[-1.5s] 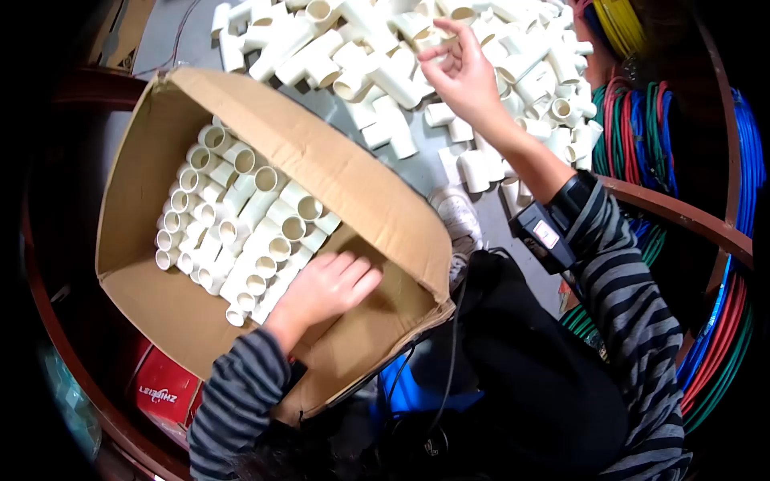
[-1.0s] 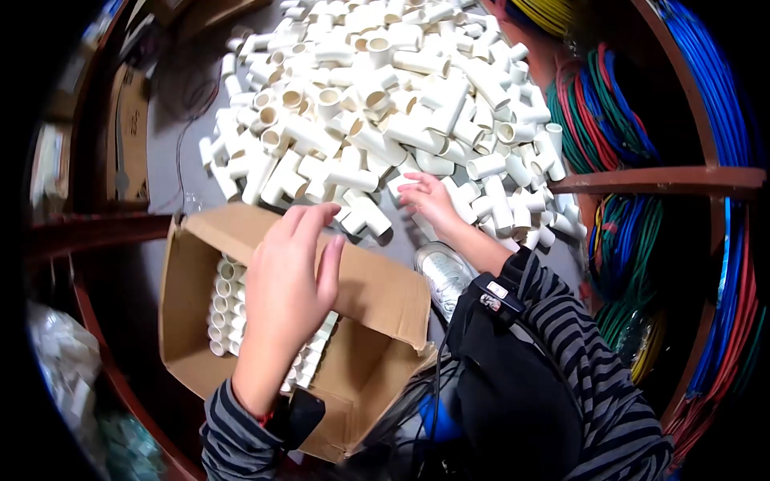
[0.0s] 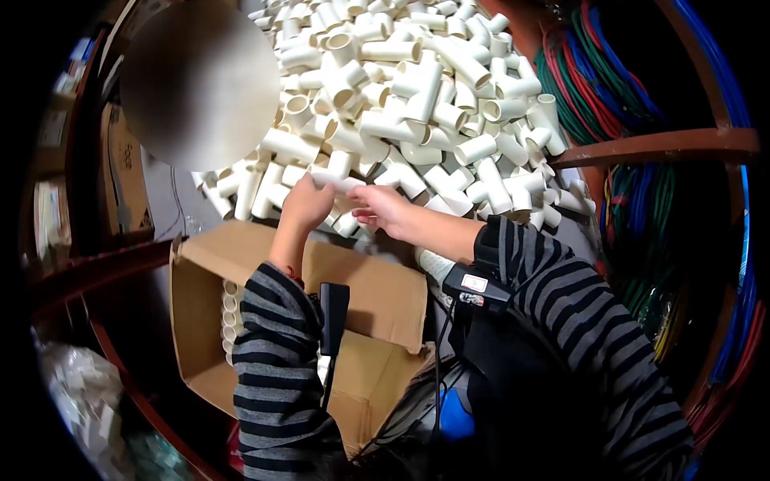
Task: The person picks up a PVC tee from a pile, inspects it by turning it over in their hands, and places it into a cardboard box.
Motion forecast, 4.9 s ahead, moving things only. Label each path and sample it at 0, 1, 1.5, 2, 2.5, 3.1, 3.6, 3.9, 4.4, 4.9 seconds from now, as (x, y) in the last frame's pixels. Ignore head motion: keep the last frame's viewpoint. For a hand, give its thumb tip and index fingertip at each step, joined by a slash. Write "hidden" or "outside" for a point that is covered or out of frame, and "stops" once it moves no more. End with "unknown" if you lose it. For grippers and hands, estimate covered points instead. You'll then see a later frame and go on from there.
white PVC tee fitting: (337, 182) hidden hidden outside outside outside outside outside outside outside

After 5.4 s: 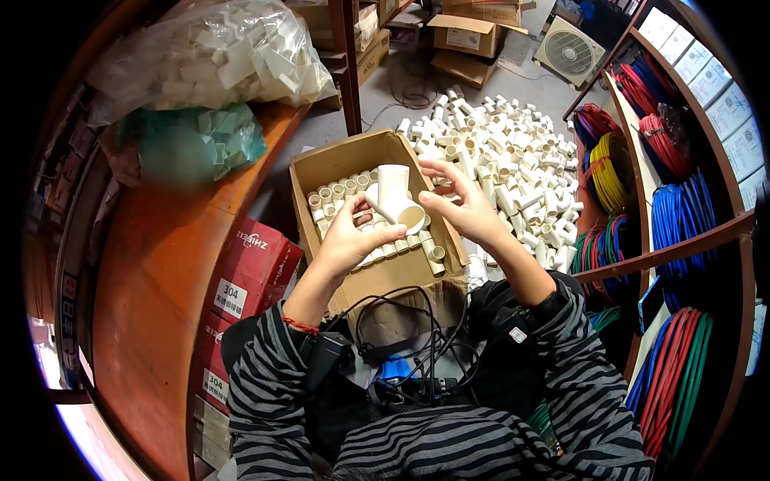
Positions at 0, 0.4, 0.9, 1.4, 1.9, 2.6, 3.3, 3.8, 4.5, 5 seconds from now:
white PVC tee fitting: (395, 202) (397, 210) (402, 219) (430, 253) (444, 268) (433, 253) (411, 205) (402, 188) stops
left hand: (399, 230)/(373, 197) (403, 237)/(377, 206) (405, 246)/(377, 209) (371, 226)/(390, 188) (385, 286)/(408, 200) (372, 253)/(402, 211) (349, 208)/(381, 202) (347, 195)/(390, 219) stops
right hand: (424, 197)/(424, 167) (424, 223)/(418, 180) (429, 230)/(422, 192) (481, 247)/(440, 199) (503, 256)/(444, 212) (496, 244)/(433, 204) (469, 187)/(427, 196) (456, 174)/(417, 213) stops

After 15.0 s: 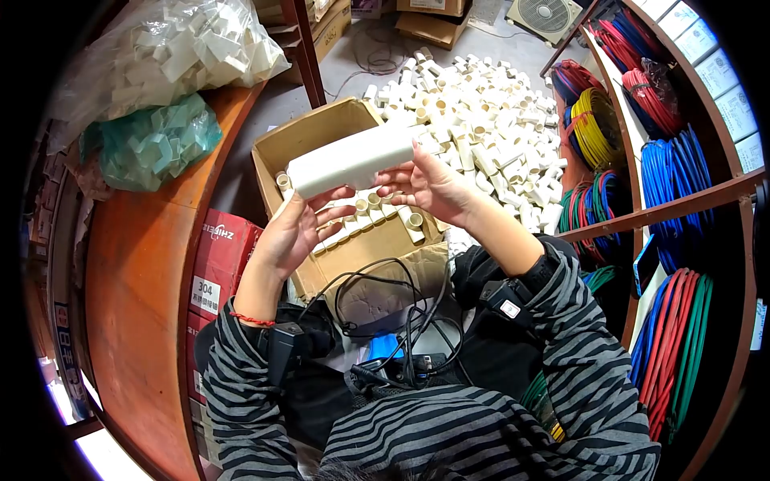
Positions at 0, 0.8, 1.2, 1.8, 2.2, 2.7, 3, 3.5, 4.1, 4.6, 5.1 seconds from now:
white PVC tee fitting: (351, 161) (350, 158) (352, 158) (350, 158) (354, 163) (351, 198) (387, 221) (392, 229) (397, 237) stops
left hand: (297, 178)/(340, 184) (300, 179)/(342, 184) (301, 178)/(345, 185) (294, 178)/(337, 178) (301, 182)/(341, 184) (275, 167)/(279, 162) (218, 165)/(223, 159) (212, 155)/(221, 151) (230, 158)/(240, 155) (240, 152)/(248, 153) (251, 151)/(259, 152)
right hand: (410, 135)/(378, 171) (405, 134)/(378, 171) (410, 134)/(376, 170) (410, 139)/(373, 167) (412, 145)/(380, 162) (371, 205)/(370, 179) (393, 237)/(383, 217) (400, 238)/(395, 221) (400, 233)/(398, 227) stops

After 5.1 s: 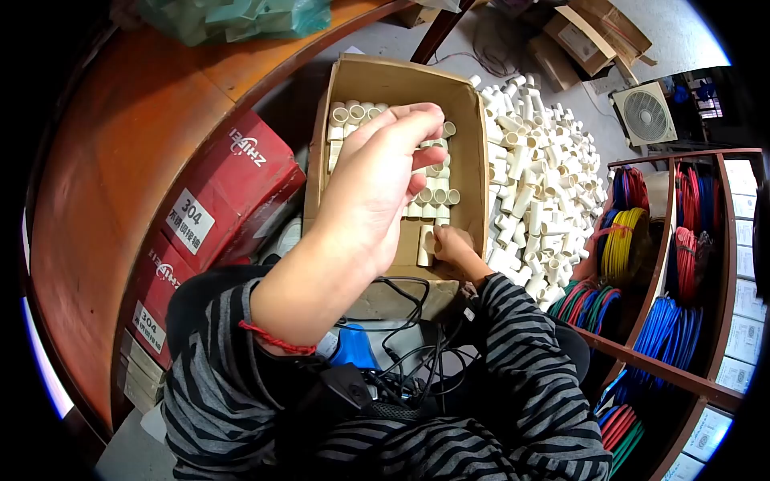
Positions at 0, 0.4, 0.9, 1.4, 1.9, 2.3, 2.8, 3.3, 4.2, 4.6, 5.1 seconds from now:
left hand: (437, 109)/(435, 114) (440, 117)/(442, 122) (447, 119)/(447, 126) (455, 118)/(451, 126) (515, 152)/(497, 144) (516, 217)/(520, 203) (564, 343)/(556, 191) (537, 358)/(555, 212) (518, 226)/(511, 224) (533, 246)/(520, 232) (504, 235)/(493, 222)
right hand: (439, 251)/(439, 239) (438, 248)/(440, 232) (439, 247)/(439, 230) (439, 245)/(437, 231) (456, 217)/(465, 214) (517, 257)/(520, 254) (547, 349)/(575, 200) (531, 344)/(568, 218) (518, 306)/(534, 247) (540, 289)/(539, 249) (507, 295)/(516, 255)

